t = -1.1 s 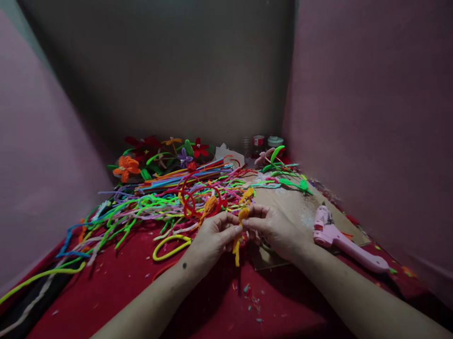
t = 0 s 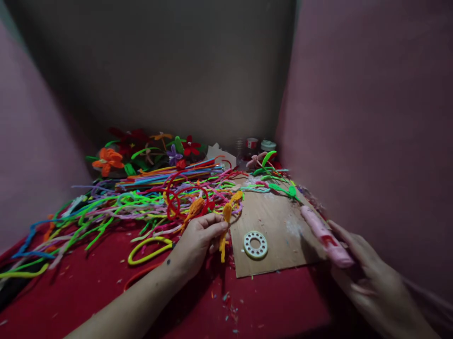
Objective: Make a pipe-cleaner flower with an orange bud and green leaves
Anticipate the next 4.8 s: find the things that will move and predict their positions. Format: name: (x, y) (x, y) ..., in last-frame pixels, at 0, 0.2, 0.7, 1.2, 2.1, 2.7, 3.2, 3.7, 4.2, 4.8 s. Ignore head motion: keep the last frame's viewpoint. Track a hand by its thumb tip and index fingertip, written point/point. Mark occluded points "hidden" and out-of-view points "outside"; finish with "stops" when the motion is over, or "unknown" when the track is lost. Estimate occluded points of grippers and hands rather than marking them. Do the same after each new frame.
orange pipe-cleaner petal: (225, 226) (219, 221) (205, 212) (207, 212) (199, 206) (197, 205) stops
pink hot glue gun: (328, 241) (333, 221) (218, 182) (216, 195) (211, 196) (207, 204) (209, 205) (210, 206) (212, 206) (207, 208)
left hand: (229, 224)/(226, 228) (223, 219)/(220, 223) (208, 210)/(207, 213) (209, 210)/(212, 210) (202, 204)/(201, 207) (201, 207)/(198, 209) (202, 208)/(198, 208) (200, 208)/(197, 209) (202, 209)/(197, 213) (200, 207)/(196, 209)
right hand: (332, 257)/(324, 225) (323, 237)/(313, 211) (246, 183)/(241, 167) (244, 195)/(237, 181) (239, 198)/(236, 198) (237, 207)/(233, 209) (236, 208)/(238, 217) (236, 209)/(240, 218) (237, 210)/(240, 217) (236, 211)/(236, 214)

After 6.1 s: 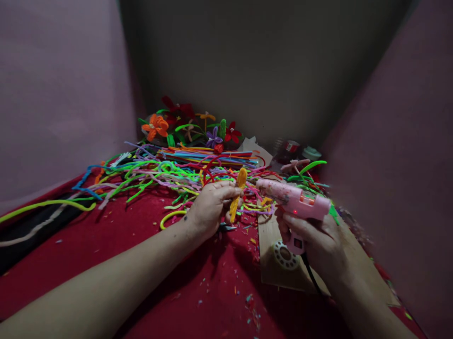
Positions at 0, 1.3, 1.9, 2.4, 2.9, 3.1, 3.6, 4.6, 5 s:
pink hot glue gun: (297, 204) (291, 207) (291, 205) (297, 205) (354, 254) (368, 266) (354, 254) (371, 275) (371, 275)
orange pipe-cleaner petal: (266, 201) (266, 201) (266, 201) (266, 201) (266, 201) (266, 201) (266, 201) (295, 179) (292, 184)
right hand: (284, 215)/(280, 213) (279, 218)/(268, 203) (281, 216)/(269, 197) (287, 218)/(281, 218) unknown

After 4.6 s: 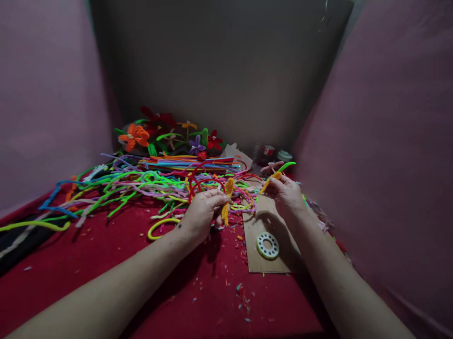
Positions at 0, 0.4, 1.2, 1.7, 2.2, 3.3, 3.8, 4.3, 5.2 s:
orange pipe-cleaner petal: (228, 197) (228, 198) (236, 204) (236, 206) (237, 205) (237, 205) stops
orange pipe-cleaner petal: (271, 180) (269, 184) (249, 201) (248, 202) (246, 202) (243, 201) (241, 202) stops
left hand: (231, 199)/(228, 203) (230, 199)/(226, 204) (239, 204)/(235, 211) (240, 205)/(236, 213) (240, 207)/(237, 214) (242, 209)/(236, 217) (239, 208)/(235, 216) (237, 209)/(235, 214) (234, 201)/(236, 192)
right hand: (269, 178)/(269, 178) (265, 183)/(266, 183) (248, 200)/(246, 192) (247, 202)/(243, 194) (246, 203)/(241, 196) (244, 202)/(235, 198) (239, 211)/(231, 196) (237, 214)/(231, 191) (240, 215)/(235, 199)

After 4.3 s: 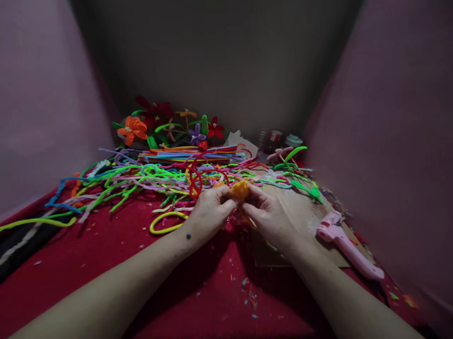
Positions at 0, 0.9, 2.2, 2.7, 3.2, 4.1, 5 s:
left hand: (239, 201)/(238, 205) (235, 192)/(238, 182) (233, 191)/(236, 194) (233, 192)/(236, 195) (239, 194)/(233, 177) (235, 197)/(232, 205) (233, 193)/(237, 193)
right hand: (240, 206)/(233, 182) (243, 207)/(237, 190) (243, 208)/(239, 200) (241, 206)/(240, 216) (245, 197)/(241, 198) (238, 206)/(239, 214) (245, 207)/(248, 218)

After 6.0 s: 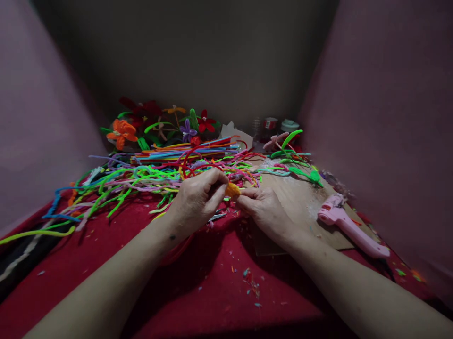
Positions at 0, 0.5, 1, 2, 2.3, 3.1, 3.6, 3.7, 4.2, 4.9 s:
orange pipe-cleaner petal: (231, 190) (231, 190) (231, 190) (238, 183) (237, 183) (238, 183) (238, 184) (238, 184) (238, 184) (239, 178)
orange pipe-cleaner petal: (236, 190) (235, 190) (236, 190) (242, 179) (241, 180) (241, 180) (241, 181) (241, 181) (240, 180) (243, 177)
left hand: (224, 187)/(228, 187) (225, 187)/(227, 187) (223, 188)/(227, 189) (241, 191)/(232, 183) (240, 190)/(233, 183) (233, 184)/(230, 181) (233, 184)/(228, 181) (233, 184)/(227, 182) (233, 182)/(228, 177) (232, 179)/(228, 174)
right hand: (238, 199)/(241, 212) (239, 199)/(241, 212) (240, 198)/(241, 212) (252, 182)/(244, 177) (251, 184)/(243, 177) (250, 185)/(243, 180) (249, 187)/(241, 181) (249, 187)/(241, 181) (249, 187)/(241, 182) (251, 184)/(242, 189)

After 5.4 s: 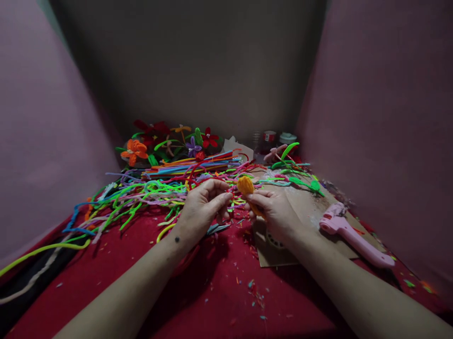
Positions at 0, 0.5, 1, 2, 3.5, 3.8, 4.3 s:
orange pipe-cleaner petal: (243, 186) (238, 192) (234, 197) (237, 194) (235, 198) (236, 198) (237, 210)
orange pipe-cleaner petal: (248, 185) (243, 191) (238, 196) (242, 193) (240, 196) (241, 197) (243, 210)
left hand: (237, 194)/(231, 190) (235, 195)/(232, 195) (235, 198)/(230, 198) (238, 199)/(226, 191) (238, 205)/(238, 211) (237, 204)/(238, 210) (228, 206)/(243, 204)
right hand: (247, 197)/(246, 203) (240, 203)/(238, 207) (240, 208)/(242, 219) (242, 204)/(243, 214) (240, 207)/(244, 208) (239, 206)/(241, 208) (246, 208)/(233, 197)

